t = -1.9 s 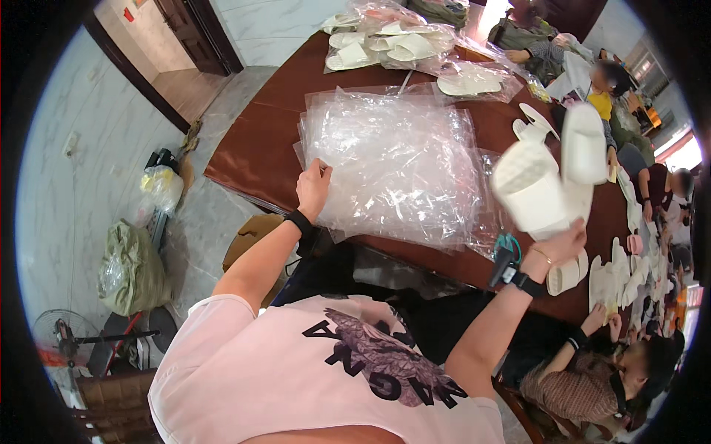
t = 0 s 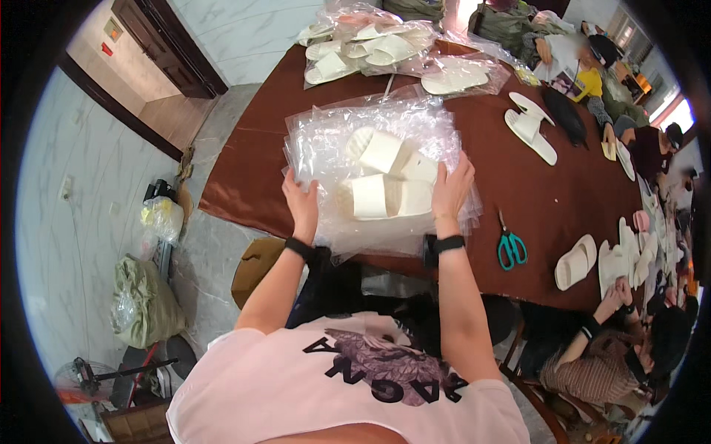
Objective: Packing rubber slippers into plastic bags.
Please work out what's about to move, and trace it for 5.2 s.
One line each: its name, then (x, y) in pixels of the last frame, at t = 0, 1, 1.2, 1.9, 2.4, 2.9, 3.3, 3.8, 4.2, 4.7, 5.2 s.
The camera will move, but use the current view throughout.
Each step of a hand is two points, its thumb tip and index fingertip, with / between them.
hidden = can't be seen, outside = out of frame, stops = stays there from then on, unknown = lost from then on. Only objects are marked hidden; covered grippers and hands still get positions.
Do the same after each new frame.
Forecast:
pair of pink slippers: (361, 19) (361, 19) (361, 19) (361, 19) (361, 19) (361, 19) (361, 19) (377, 49) (393, 53) (404, 113) (396, 110)
bagged pair of white slippers: (317, 33) (317, 33) (317, 33) (317, 33) (307, 34) (319, 44) (333, 73) stops
bagged pair of white slippers: (330, 63) (330, 63) (330, 63) (330, 63) (330, 63) (347, 97) (357, 132) (357, 132) (357, 132) (357, 132) hidden
clear plastic bag: hidden hidden hidden hidden (368, 20) (368, 20) (368, 20) (380, 51) (393, 53) (407, 112) (395, 105)
left hand: (312, 182)/(297, 168) (290, 204)/(286, 192) (290, 204)/(285, 191) (286, 64)/(281, 53) (339, 36)/(334, 15) (353, 60)/(353, 60) (357, 89)/(362, 85) (372, 42)/(359, 35) (363, 46)/(361, 50) (365, 78)/(367, 82) (353, 57)/(367, 63)

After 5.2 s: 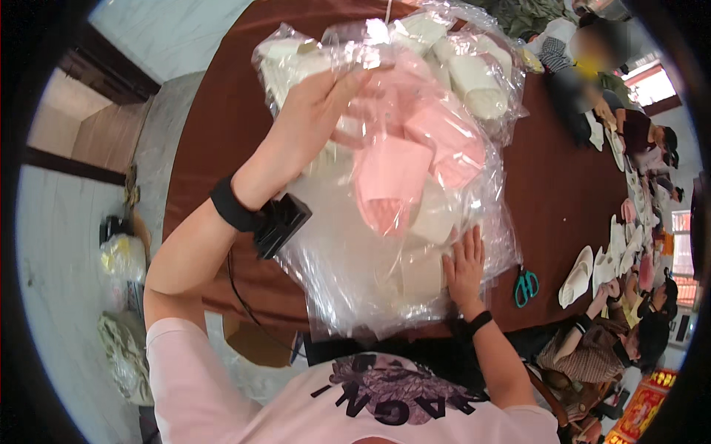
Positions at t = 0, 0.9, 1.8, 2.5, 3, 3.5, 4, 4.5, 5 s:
pair of pink slippers: (417, 150) (425, 208) (420, 251) (428, 313) (422, 284) (410, 287) (408, 284) (410, 319) (410, 298)
clear plastic bag: (413, 139) (434, 208) (419, 261) (429, 316) (424, 290) (416, 276) (410, 281) (407, 318) (407, 301)
right hand: (445, 257)/(453, 231) (451, 247)/(457, 224) (389, 317)/(388, 295) (387, 374)/(372, 356) (468, 246)/(477, 220) (500, 254)/(500, 252) (485, 229)/(478, 221) (486, 266)/(487, 264) (506, 255)/(497, 245)

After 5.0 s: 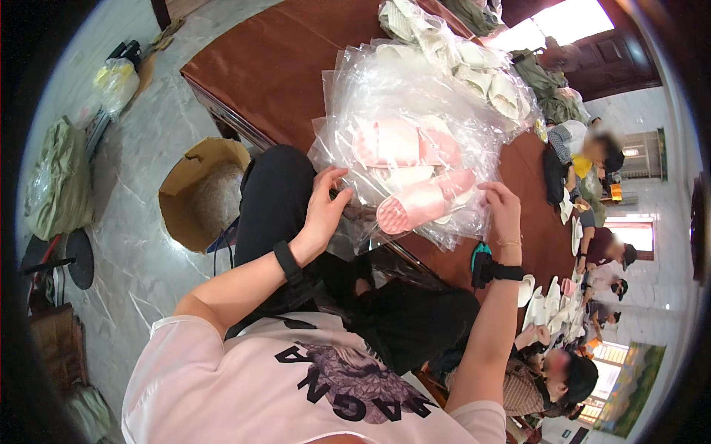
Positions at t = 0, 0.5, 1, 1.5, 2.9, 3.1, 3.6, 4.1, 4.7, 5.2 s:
pair of white slippers: (409, 173) (409, 173) (409, 173) (409, 173) (409, 173) (409, 173) (409, 173) (422, 183) (540, 214) (541, 247)
pair of pink slippers: (413, 172) (411, 176) (415, 161) (413, 166) (525, 251) (527, 245) stops
clear plastic bag: (407, 178) (407, 181) (419, 163) (414, 168) (413, 150) (411, 158) (403, 148) (412, 132) (413, 148) (413, 148)
left hand: (347, 191)/(344, 172) (357, 190)/(360, 159) (368, 131)/(381, 107) (371, 128)/(373, 112) (339, 114)/(337, 91) (347, 115)/(345, 93) (333, 111)/(324, 95) (342, 128)/(333, 108) (341, 126)/(341, 111) (358, 130)/(359, 101)
right hand: (490, 191)/(483, 183) (475, 178)/(473, 181) (495, 216)/(486, 215) (463, 185)/(460, 185) (519, 254)/(516, 251) (487, 212)/(484, 207) (472, 203)/(465, 199) (453, 188)/(450, 181) (563, 270)/(557, 264) (508, 247)/(515, 241)

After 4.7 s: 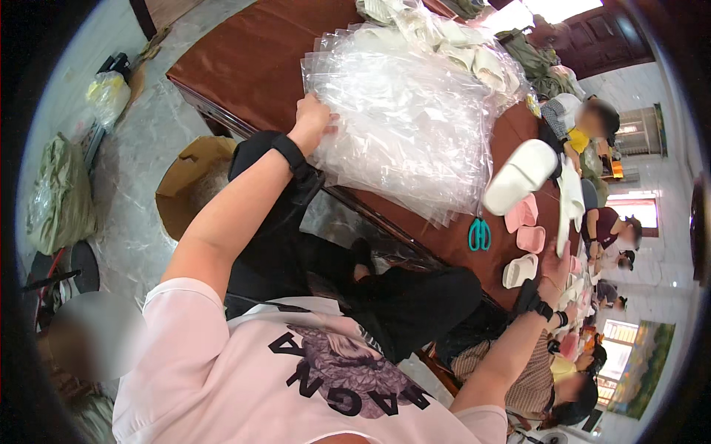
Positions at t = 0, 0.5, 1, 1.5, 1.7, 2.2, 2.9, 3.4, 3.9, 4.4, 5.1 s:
pair of white slippers: (539, 186) (544, 222) (544, 222) (544, 222) (544, 222) (544, 222) hidden hidden hidden hidden hidden
pair of white slippers: hidden (419, 28) (419, 28) (419, 28) (421, 26) (481, 57) (412, 159) (423, 164) (428, 165) (434, 175) (420, 167)
clear plastic bag: hidden (419, 27) (419, 27) (419, 27) (421, 25) (494, 33) (413, 185) (428, 192) (435, 197) (443, 199) (426, 193)
left hand: (328, 110)/(327, 96) (343, 112)/(343, 84) (339, 111)/(337, 92) (414, 40)/(419, 38) (429, 15)/(432, 10) outside (381, 174)/(393, 169) (350, 160)/(361, 150) (360, 155)/(367, 146) (358, 157)/(364, 148) (358, 158)/(362, 150)
right hand: (568, 244)/(561, 239) (509, 222)/(515, 216) (420, 181)/(433, 160) stops

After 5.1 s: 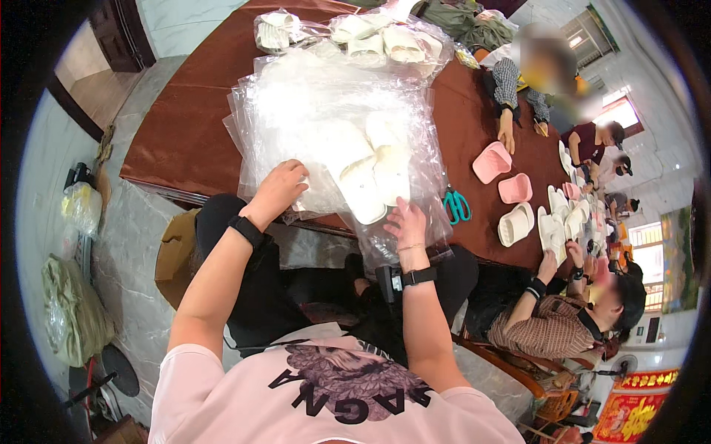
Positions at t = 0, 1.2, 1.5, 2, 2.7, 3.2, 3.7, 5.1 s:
pair of white slippers: (372, 166) (367, 157) (396, 137) (363, 175) (419, 175) (426, 134) (379, 175) (509, 180)
clear plastic bag: (387, 189) (380, 178) (416, 160) (369, 182) (358, 170) (342, 155) stops
left hand: (303, 186)/(304, 176) (303, 193)/(310, 171) (294, 183)/(305, 165) (290, 174)/(296, 160) (288, 172)/(289, 147) (291, 168)/(286, 140) (292, 173)/(288, 146) (298, 173)/(292, 151)
right hand: (397, 201)/(402, 202) (379, 175)/(386, 173) (418, 154)/(423, 148) (397, 168)/(404, 154) (459, 171)/(460, 165) (476, 158)/(477, 154) (423, 180)/(425, 176) (414, 59)/(413, 57)

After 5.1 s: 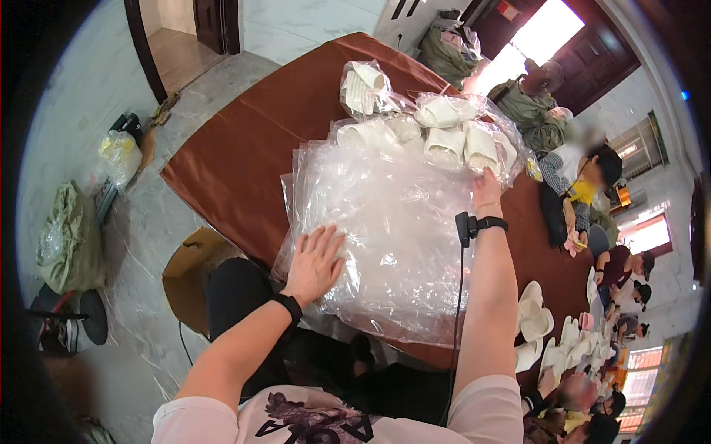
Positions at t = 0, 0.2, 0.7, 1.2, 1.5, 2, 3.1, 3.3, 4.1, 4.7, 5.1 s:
bagged pair of white slippers: (464, 147) (468, 138) (563, 208) (546, 294) (396, 265) (392, 245) (404, 261) (398, 260) (394, 260) (367, 283) (383, 276)
right hand: (484, 166)/(483, 161) (497, 151)/(494, 147) (586, 199)/(594, 184) (491, 235)/(488, 232) (418, 268)/(415, 257) (484, 269)/(485, 260) (498, 299)/(493, 289) (471, 282)/(472, 272) (454, 262)/(457, 259) (445, 265)/(439, 259) (452, 273)/(443, 274)

